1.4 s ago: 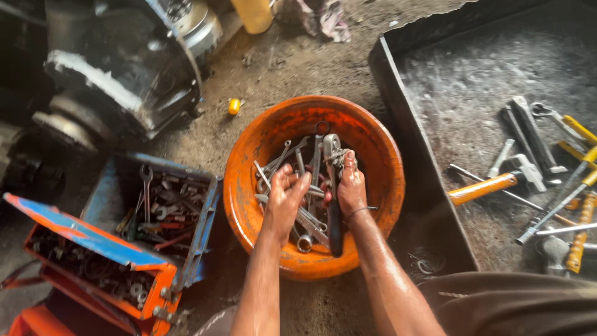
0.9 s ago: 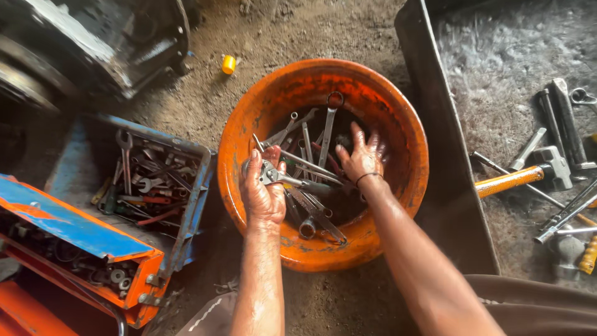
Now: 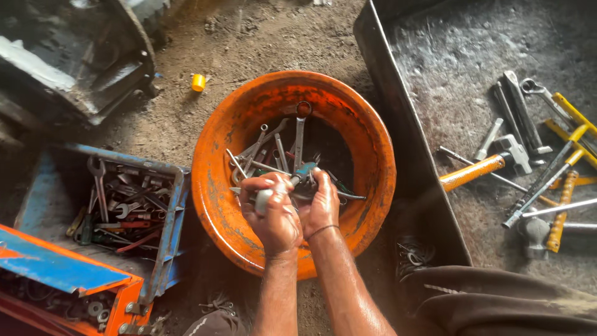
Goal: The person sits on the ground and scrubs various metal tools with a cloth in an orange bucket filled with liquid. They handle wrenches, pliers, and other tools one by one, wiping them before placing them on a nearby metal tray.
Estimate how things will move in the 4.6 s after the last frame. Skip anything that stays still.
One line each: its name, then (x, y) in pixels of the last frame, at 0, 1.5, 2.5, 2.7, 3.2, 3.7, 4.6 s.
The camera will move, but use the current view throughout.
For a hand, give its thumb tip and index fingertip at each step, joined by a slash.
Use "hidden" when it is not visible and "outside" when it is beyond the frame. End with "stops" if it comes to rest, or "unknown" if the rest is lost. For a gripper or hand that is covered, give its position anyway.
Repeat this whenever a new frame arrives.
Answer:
ratchet wrench with blue-black handle: (289, 184) (316, 170) (310, 153) (308, 154) (277, 189) (289, 190) (445, 162)
small grey cleaning rag: (312, 182) (339, 158) (323, 148) (320, 162) (315, 181) (307, 205) (307, 205)
left hand: (283, 190)/(270, 186) (271, 180)/(278, 176) (273, 177)/(282, 166) (259, 176)/(275, 169) (228, 187)/(245, 187) (203, 184)/(227, 178) (254, 201)/(259, 203)
right hand: (318, 168)/(317, 168) (326, 137)/(323, 145) (319, 141)/(302, 154) (312, 161)/(305, 157) (303, 194)/(304, 168) (275, 217)/(287, 233) (460, 140)/(456, 150)

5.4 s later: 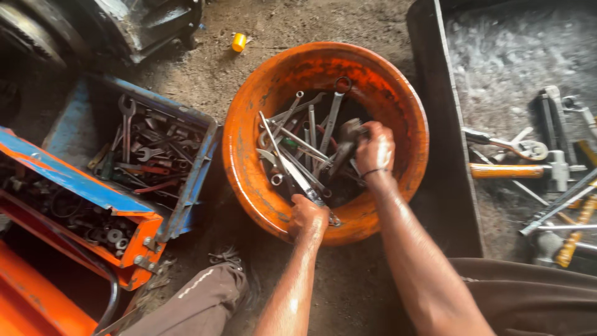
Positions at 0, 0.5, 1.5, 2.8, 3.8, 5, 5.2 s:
small grey cleaning rag: (351, 135) (353, 129) (345, 173) (370, 159) (368, 177) (314, 170) (342, 164)
yellow-tipped hacksaw blade: (300, 181) (300, 178) (311, 135) (280, 98) outside (488, 87) (488, 87)
left hand: (325, 209)/(302, 205) (331, 203)/(316, 208) (307, 177)/(314, 184) (262, 87)/(284, 83) outside (280, 173)/(299, 181) (288, 180)/(300, 184)
right hand: (362, 136)/(363, 128) (348, 140)/(351, 125) (311, 162)/(323, 137) (308, 151)/(303, 140) (328, 175)/(323, 167) (288, 180)/(291, 181) (312, 169)/(308, 158)

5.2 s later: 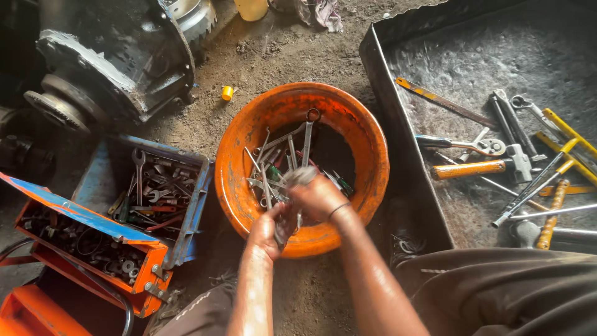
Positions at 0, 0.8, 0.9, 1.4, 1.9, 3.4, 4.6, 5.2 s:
small grey cleaning rag: (298, 177) (317, 156) (313, 168) (310, 137) (322, 144) (264, 189) hidden (319, 184)
long steel socket rod: (285, 215) (293, 187) (293, 185) (300, 188) (308, 185) (185, 184) (516, 133) (503, 127)
large green-handled flat screwdriver: (340, 182) (340, 182) (340, 182) (340, 182) (340, 182) (340, 182) hidden (318, 169)
left hand: (281, 203)/(292, 205) (290, 207)/(300, 206) (290, 204)/(301, 209) (290, 216)/(300, 221) (288, 219)/(305, 222) (141, 164)/(174, 172) (363, 127)/(354, 113) (300, 195)/(306, 199)
right hand: (292, 188)/(290, 181) (323, 157)/(323, 161) (309, 173)/(306, 181) (300, 145)/(306, 139) (337, 123)/(321, 145) (258, 207)/(266, 196) (296, 174)/(304, 172) (313, 193)/(320, 197)

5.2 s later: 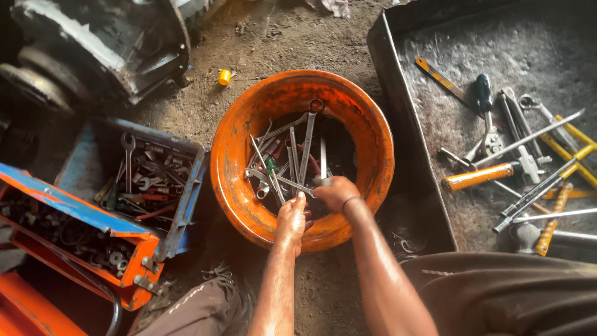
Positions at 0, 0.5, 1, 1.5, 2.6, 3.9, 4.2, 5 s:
small grey cleaning rag: (322, 183) (343, 161) (303, 177) (321, 165) (347, 159) hidden (346, 158) (323, 158)
large green-handled flat screwdriver: (323, 168) (305, 191) (295, 194) (312, 204) (286, 183) (515, 157) outside outside
slim green-handled screwdriver: (274, 177) (274, 177) (274, 177) (274, 177) (274, 177) (274, 177) (275, 183) (309, 169)
left hand: (302, 195)/(308, 199) (293, 201)/(303, 210) (296, 194)/(303, 193) (305, 217)/(312, 222) (280, 201)/(292, 200) (392, 144)/(388, 130) (283, 197)/(280, 200) (309, 205)/(313, 218)
right hand: (315, 192)/(321, 196) (343, 176)/(339, 150) (300, 187)/(306, 171) (323, 159)/(319, 163) (357, 148)/(343, 152) (341, 173)/(349, 178) (339, 168)/(353, 154) (321, 158)/(319, 153)

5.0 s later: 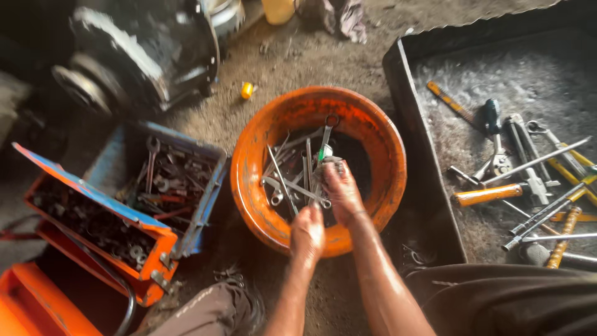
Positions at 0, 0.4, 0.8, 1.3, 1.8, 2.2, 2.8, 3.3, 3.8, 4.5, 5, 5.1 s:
small grey cleaning rag: (332, 164) (328, 175) (314, 186) (302, 184) (332, 194) (317, 189) (336, 187) (338, 183) (339, 180) (335, 178) (339, 167) (342, 159)
slim green-handled screwdriver: (319, 173) (323, 204) (317, 167) (284, 182) (211, 138) (277, 174) (273, 209) (495, 157) hidden hidden hidden hidden
long steel ring spanner: (326, 138) (326, 138) (326, 138) (326, 138) (326, 138) (326, 138) (326, 138) (326, 138) (315, 178) (312, 185) (324, 209) (315, 209)
left hand: (317, 206)/(320, 219) (316, 231)/(316, 246) (312, 199)/(318, 214) (281, 166)/(288, 176) (196, 113)/(199, 119) (254, 166)/(239, 170) (248, 210)/(249, 221) (363, 183)/(362, 179) (317, 230)/(302, 221) (303, 194)/(318, 209) (317, 224)/(321, 246) (301, 228)/(307, 246)
right hand: (330, 164)/(329, 160) (337, 159)/(326, 170) (318, 167)/(314, 175) (287, 190)/(295, 184) (314, 198)/(326, 197) (337, 180)/(322, 174) (353, 174)/(344, 176) (331, 193)/(341, 192) (344, 178)/(341, 168) (342, 169)/(329, 173) (329, 169)/(330, 169) (340, 161)/(338, 160)

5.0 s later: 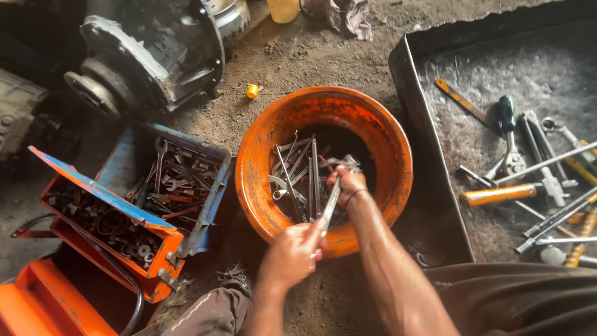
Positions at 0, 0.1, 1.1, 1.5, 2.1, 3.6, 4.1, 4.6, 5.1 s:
small grey cleaning rag: (345, 165) (349, 157) (317, 210) (347, 174) (295, 157) (295, 155) (291, 149) (305, 205) (337, 185)
long steel ring spanner: (329, 207) (320, 206) (259, 208) (286, 188) (290, 182) (279, 174) (290, 165) (270, 210) (266, 206)
left hand: (321, 223)/(325, 245) (305, 226)/(311, 244) (197, 173)/(207, 189) (248, 150)/(263, 148) (273, 131)/(288, 120) (251, 142)/(278, 136) (291, 170)/(288, 152) (233, 187)/(243, 200) (202, 187)/(227, 214)
right hand: (335, 167)/(336, 167) (346, 158)/(345, 158) (316, 215)/(311, 207) (351, 182)/(339, 166) (299, 173)/(295, 154) (289, 176)/(293, 153) (306, 130)/(289, 146) (300, 205)/(304, 203) (332, 179)/(331, 182)

